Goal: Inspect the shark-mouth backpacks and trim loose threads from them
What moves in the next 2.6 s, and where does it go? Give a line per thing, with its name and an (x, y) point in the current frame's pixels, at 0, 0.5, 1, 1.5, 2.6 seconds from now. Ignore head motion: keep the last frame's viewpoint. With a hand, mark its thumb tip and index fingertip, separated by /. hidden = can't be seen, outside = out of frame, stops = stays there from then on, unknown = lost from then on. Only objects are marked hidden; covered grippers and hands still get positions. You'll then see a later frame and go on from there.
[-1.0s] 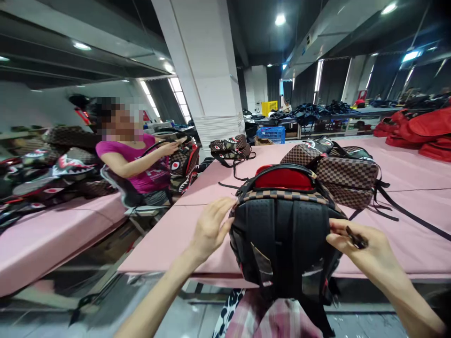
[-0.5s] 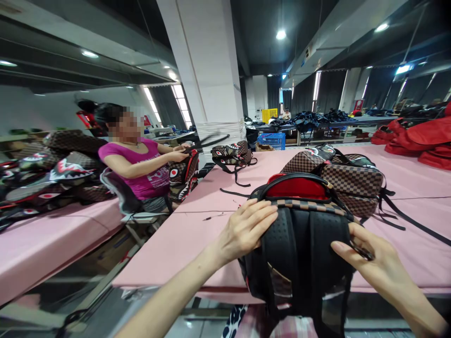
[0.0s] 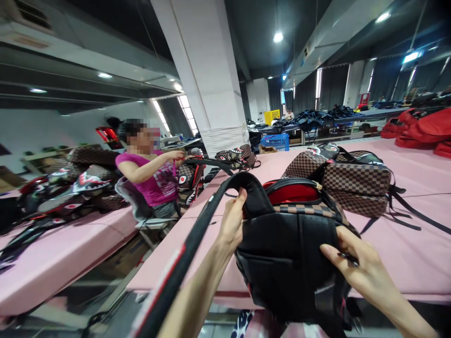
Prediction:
brown checkered backpack with black back panel and red lining: (296, 255) (295, 255) (290, 256) (286, 255) (297, 270)
small black thread snips: (348, 257) (369, 241) (278, 176) (293, 162) (307, 226)
right hand: (323, 246)/(339, 256) (334, 235)/(333, 231) (267, 180)/(262, 178) (273, 166)/(273, 177) (309, 225)/(305, 222)

